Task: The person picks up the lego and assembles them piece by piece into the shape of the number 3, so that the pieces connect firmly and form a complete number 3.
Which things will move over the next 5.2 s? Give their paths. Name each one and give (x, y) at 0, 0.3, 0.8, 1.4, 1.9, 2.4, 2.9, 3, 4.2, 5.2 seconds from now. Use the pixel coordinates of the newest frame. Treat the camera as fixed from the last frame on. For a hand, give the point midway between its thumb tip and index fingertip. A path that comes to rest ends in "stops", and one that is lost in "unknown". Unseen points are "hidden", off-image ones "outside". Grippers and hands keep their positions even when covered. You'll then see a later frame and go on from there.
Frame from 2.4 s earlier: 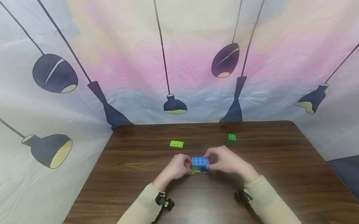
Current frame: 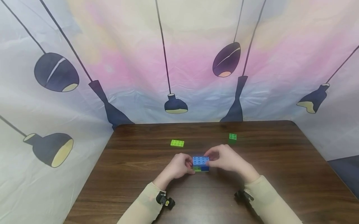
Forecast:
right hand: (201, 162) (201, 162) (201, 162) (202, 162) (202, 162) (202, 162) (202, 162) (202, 163) (220, 145) (229, 138)

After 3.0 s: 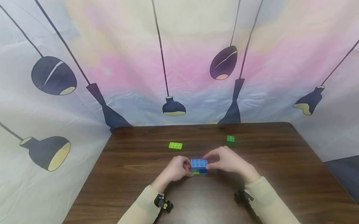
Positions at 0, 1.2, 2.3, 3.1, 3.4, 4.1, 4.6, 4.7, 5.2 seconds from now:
right hand: (200, 165) (217, 147) (227, 140) (230, 138) (228, 139) (227, 142) stops

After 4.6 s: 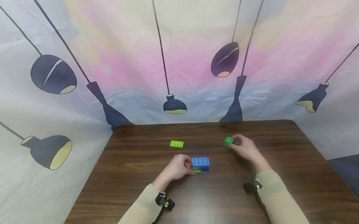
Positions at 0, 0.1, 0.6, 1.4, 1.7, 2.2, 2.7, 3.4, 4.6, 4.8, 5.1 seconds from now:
small green square lego brick: (229, 141) (229, 141) (229, 142) (229, 142) (229, 141) (229, 142) (230, 142) (230, 142) (227, 142) (225, 143) (221, 144)
right hand: (227, 142) (227, 142) (228, 142) (228, 143) (229, 142) (228, 142) (228, 143) (229, 143) (224, 142) (222, 143) (219, 145)

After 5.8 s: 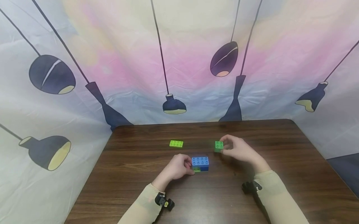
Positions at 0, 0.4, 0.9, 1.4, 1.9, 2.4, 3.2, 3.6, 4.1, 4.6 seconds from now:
small green square lego brick: (219, 146) (217, 146) (215, 148) (211, 151) (209, 153) (207, 155) stops
right hand: (217, 147) (215, 148) (213, 150) (209, 152) (206, 155) (204, 156) stops

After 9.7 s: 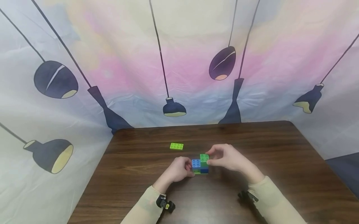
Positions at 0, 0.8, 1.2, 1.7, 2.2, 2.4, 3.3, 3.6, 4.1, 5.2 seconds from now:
left hand: (189, 173) (189, 174) (189, 173) (189, 173) (189, 173) (189, 173) (181, 159) (175, 149) (174, 144) (171, 146)

